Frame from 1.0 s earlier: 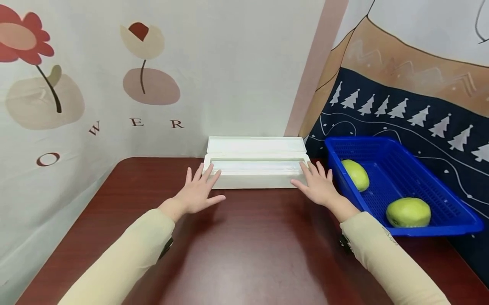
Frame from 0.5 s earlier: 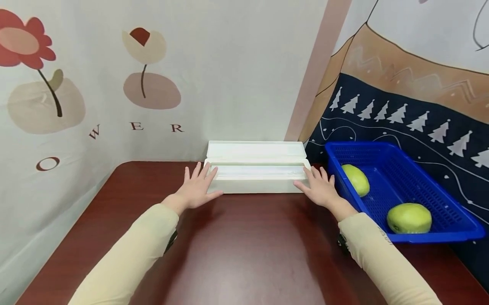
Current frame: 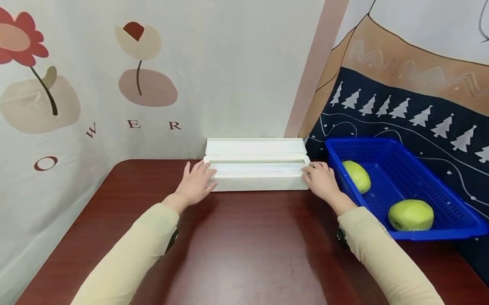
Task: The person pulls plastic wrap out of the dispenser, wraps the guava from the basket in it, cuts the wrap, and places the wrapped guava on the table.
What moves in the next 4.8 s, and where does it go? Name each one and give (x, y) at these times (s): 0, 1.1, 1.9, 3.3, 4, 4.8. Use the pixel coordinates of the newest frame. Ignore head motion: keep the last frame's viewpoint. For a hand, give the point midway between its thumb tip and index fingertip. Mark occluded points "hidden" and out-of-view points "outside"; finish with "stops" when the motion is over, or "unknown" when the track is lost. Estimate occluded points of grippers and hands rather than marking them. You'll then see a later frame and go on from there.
clear plastic wrap sheet: (258, 170) (258, 171) (258, 166) (255, 158) (257, 153) (259, 144)
left hand: (209, 177) (207, 170) (206, 163) (195, 143) (187, 130) (183, 112)
right hand: (296, 172) (298, 167) (297, 160) (304, 143) (314, 130) (325, 113)

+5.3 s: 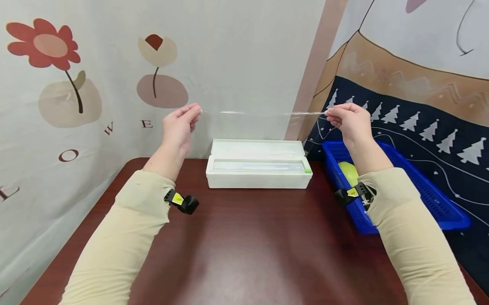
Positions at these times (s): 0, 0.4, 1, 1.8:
left hand: (193, 105) (190, 97) (203, 113) (201, 129)
right hand: (324, 106) (329, 100) (322, 103) (322, 121)

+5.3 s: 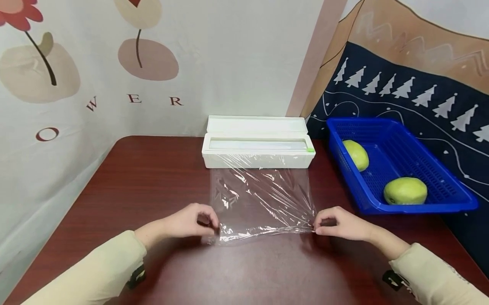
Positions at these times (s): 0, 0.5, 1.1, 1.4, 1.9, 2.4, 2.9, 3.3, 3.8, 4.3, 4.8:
green guava: (406, 191) (406, 191) (406, 191) (406, 191) (406, 191) (406, 191) (406, 191) (406, 191) (406, 191) (403, 190) (396, 189)
left hand: (209, 230) (217, 214) (213, 220) unknown
right hand: (310, 234) (308, 247) (319, 253) (326, 249) (303, 203) (301, 219) (303, 221) (319, 204) (383, 164) (399, 185) (397, 187)

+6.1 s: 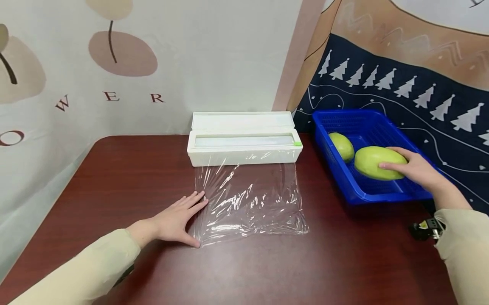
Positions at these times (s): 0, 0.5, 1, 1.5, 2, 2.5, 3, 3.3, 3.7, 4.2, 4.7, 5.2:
green guava: (380, 163) (349, 148) (299, 158) (268, 173) (248, 192) (248, 195) stops
right hand: (377, 156) (346, 140) (296, 150) (263, 167) (242, 186) (244, 190) (245, 194) (252, 188) (285, 197) (296, 228) stops

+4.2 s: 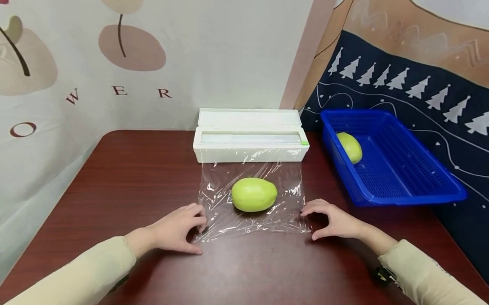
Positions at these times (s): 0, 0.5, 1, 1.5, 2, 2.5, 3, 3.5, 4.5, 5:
clear plastic wrap sheet: (253, 197) (253, 197) (253, 197) (253, 196) (253, 194) (252, 190) (252, 184) (253, 179) stops
green guava: (254, 195) (254, 195) (254, 195) (254, 195) (254, 195) (254, 195) (254, 191) (254, 183) (254, 177) (253, 175)
left hand: (193, 245) (193, 244) (191, 245) (192, 241) (190, 239) (187, 231) (186, 217) (188, 193) (193, 170) (195, 173)
right hand: (300, 228) (302, 233) (304, 229) (306, 226) (307, 222) (308, 214) (309, 201) (308, 185) (296, 168) (292, 170)

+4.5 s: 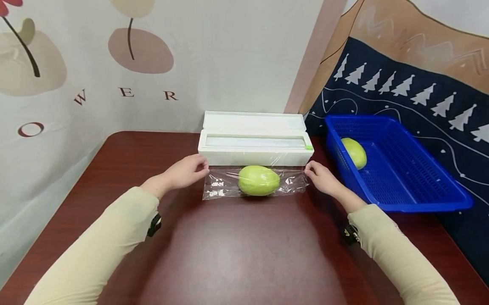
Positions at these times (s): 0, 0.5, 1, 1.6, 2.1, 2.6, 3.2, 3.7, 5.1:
clear plastic wrap sheet: (256, 180) (256, 180) (256, 183) (255, 182) (258, 181) (259, 179) (258, 176) (258, 175) (258, 170)
green guava: (259, 180) (258, 179) (259, 183) (261, 182) (260, 183) (260, 180) (259, 177) (260, 176) (259, 171)
left hand: (199, 172) (200, 176) (202, 181) (189, 176) (241, 190) (243, 184) (244, 179) (244, 174) (243, 171)
right hand: (300, 172) (297, 174) (287, 170) (268, 185) (266, 184) (265, 184) (262, 177) (263, 177) (263, 173)

